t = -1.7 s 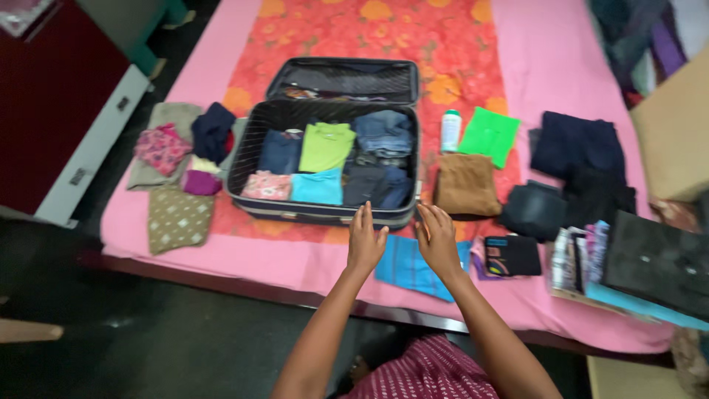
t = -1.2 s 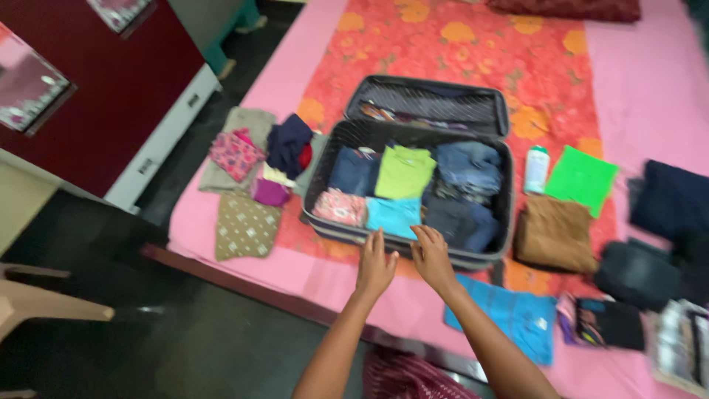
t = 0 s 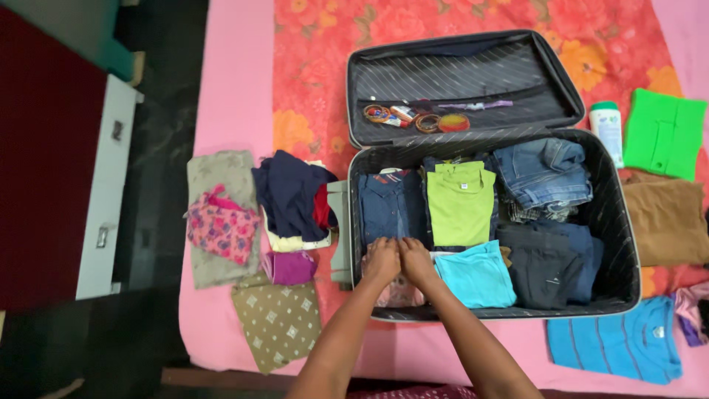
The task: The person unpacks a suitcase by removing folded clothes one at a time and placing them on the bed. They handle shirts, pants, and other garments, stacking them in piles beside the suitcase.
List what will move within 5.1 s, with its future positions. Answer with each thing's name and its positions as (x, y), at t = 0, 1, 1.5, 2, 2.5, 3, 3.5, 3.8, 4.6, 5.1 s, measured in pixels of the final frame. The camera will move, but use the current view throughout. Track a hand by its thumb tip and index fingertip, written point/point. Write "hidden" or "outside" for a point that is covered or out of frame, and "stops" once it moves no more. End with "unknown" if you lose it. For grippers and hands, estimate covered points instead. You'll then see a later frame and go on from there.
blue denim collared shirt: (391, 207) (382, 211) (381, 210) (382, 207) (385, 204) (386, 214) (389, 236) (417, 253) (478, 332) (581, 397)
left hand: (396, 253)/(392, 239) (381, 247)/(382, 243) (381, 246)/(383, 237) (380, 232)/(382, 230) (385, 227)/(385, 221) (359, 217)/(384, 215) (358, 222)/(386, 220) (386, 244)/(406, 241) (468, 378)/(459, 344) outside
right hand: (400, 252)/(398, 235) (382, 269)/(384, 263) (381, 266)/(384, 260) (387, 258)/(387, 251) (409, 224)/(394, 227) (405, 242)/(399, 241) (419, 279)/(414, 264) (466, 249)/(445, 238) (538, 368)/(528, 335) outside

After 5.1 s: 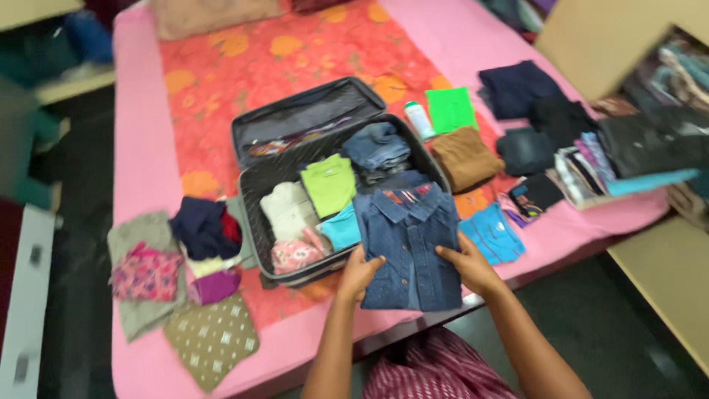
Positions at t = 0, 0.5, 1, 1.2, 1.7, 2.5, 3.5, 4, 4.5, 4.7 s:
blue denim collared shirt: (409, 248) (508, 258) (616, 232) (620, 213) (627, 160) (617, 127) (611, 138) (624, 122) (621, 133) (621, 133)
left hand: (384, 260)/(386, 241) (495, 255)/(499, 234) (611, 219)/(616, 202) (615, 195)/(620, 181) (629, 132)/(636, 121) (633, 88)/(640, 71) (651, 90)/(638, 93) (674, 98)/(665, 75) (624, 116)/(602, 96) (580, 124)/(554, 106)
right hand: (438, 250)/(434, 229) (553, 269)/(555, 248) (674, 239)/(677, 225) (677, 213)/(679, 200) (674, 161)/(679, 153) (667, 135)/(660, 133) (681, 128)/(690, 119) (704, 112)/outside (651, 101)/(654, 87) (614, 116)/(618, 97)

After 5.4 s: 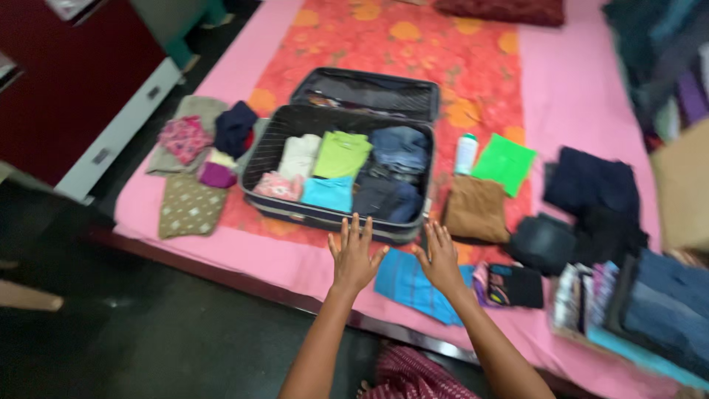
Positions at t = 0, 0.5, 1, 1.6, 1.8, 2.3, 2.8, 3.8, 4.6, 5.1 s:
cream collared shirt: (299, 156) (299, 156) (299, 156) (299, 156) (299, 156) (301, 154) (295, 124) (278, 138) (315, 173) (423, 256)
left hand: (388, 249)/(368, 217) (304, 203)/(288, 177) (273, 172)/(268, 152) (279, 160)/(283, 150) (283, 163)/(283, 153) (291, 174)/(283, 180) (288, 128)/(297, 137) (258, 131)/(273, 128) (288, 165)/(305, 163) (399, 241)/(415, 237)
right hand: (414, 252)/(430, 227) (323, 193)/(334, 173) (275, 155)/(285, 140) (274, 155)/(280, 147) (283, 162)/(288, 151) (284, 174)/(287, 175) (292, 130)/(293, 125) (294, 118)/(289, 125) (325, 170)/(337, 164) (443, 268)/(452, 262)

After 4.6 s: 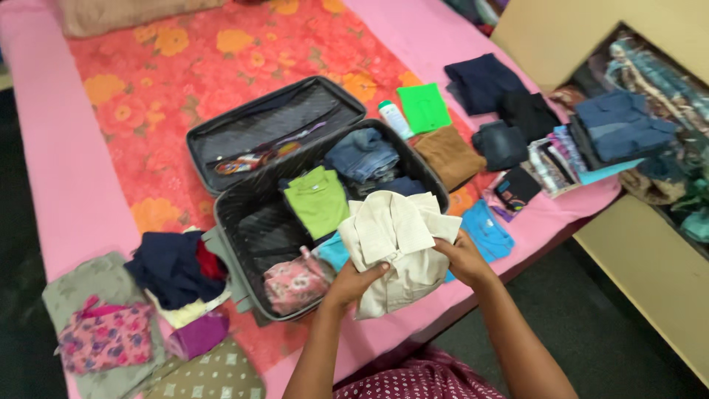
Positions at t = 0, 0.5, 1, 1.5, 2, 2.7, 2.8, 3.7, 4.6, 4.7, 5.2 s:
cream collared shirt: (397, 250) (558, 237) (629, 229) (630, 175) (645, 118) (619, 116) (616, 114) (630, 111) (645, 118) stops
left hand: (386, 268)/(383, 251) (535, 243)/(534, 229) (609, 227)/(605, 217) (607, 173)/(602, 168) (635, 109)/(632, 103) (608, 99)/(597, 91) (597, 96)/(583, 90) (598, 133)/(573, 121) (608, 137)/(591, 120) (598, 147)/(580, 132) (567, 211)/(546, 197)
right hand: (430, 242)/(424, 226) (600, 235)/(591, 225) (674, 231)/(670, 221) (669, 177)/(661, 172) (665, 133)/(665, 122) (657, 126)/(652, 124) (653, 128)/(647, 125) (666, 118)/(679, 108) (664, 124)/(669, 111) (656, 136)/(660, 120) (619, 193)/(617, 174)

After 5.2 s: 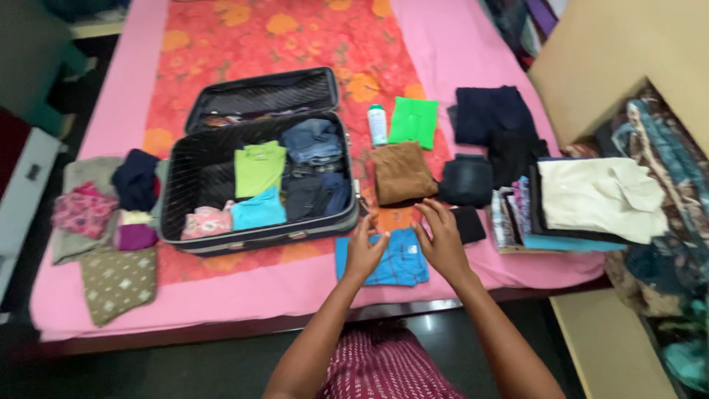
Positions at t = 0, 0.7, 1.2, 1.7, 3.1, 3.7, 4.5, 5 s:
lime green T-shirt: (259, 168) (259, 168) (259, 168) (259, 168) (235, 177) (276, 225) (357, 270) (391, 267)
left hand: (388, 235)/(375, 214) (255, 223)/(248, 208) (194, 206)/(195, 199) (224, 190)/(218, 185) (201, 173)/(220, 184) (249, 209)/(267, 201) (350, 241)/(362, 251) (369, 247)/(373, 244)
right hand: (414, 226)/(419, 207) (243, 211)/(243, 195) (214, 208)/(214, 195) (234, 188)/(236, 178) (227, 164)/(235, 157) (269, 212)/(287, 206) (380, 257)/(380, 247) (408, 252)/(420, 239)

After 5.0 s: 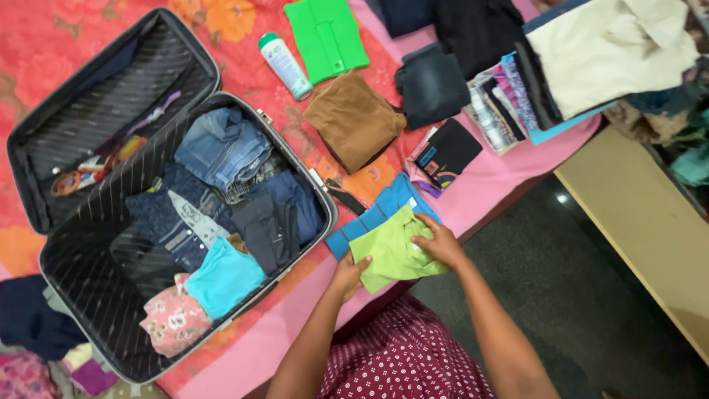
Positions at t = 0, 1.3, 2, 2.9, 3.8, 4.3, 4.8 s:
lime green T-shirt: (397, 249) (445, 160) (456, 153) stops
navy patterned garment with grey panel: (179, 217) (179, 217) (179, 217) (179, 217) (184, 219) (181, 222) (162, 218)
left hand: (369, 257)/(368, 245) (423, 193)/(405, 170) (418, 203)/(415, 177) (172, 299)/(160, 285) (181, 274)/(178, 281) (167, 263)/(161, 261) (126, 259)/(133, 257)
right hand: (412, 240)/(415, 214) (455, 158)/(468, 129) (420, 184)/(425, 162) (170, 295)/(161, 276) (171, 280)/(171, 274) (160, 290)/(158, 273) (143, 267)/(126, 252)

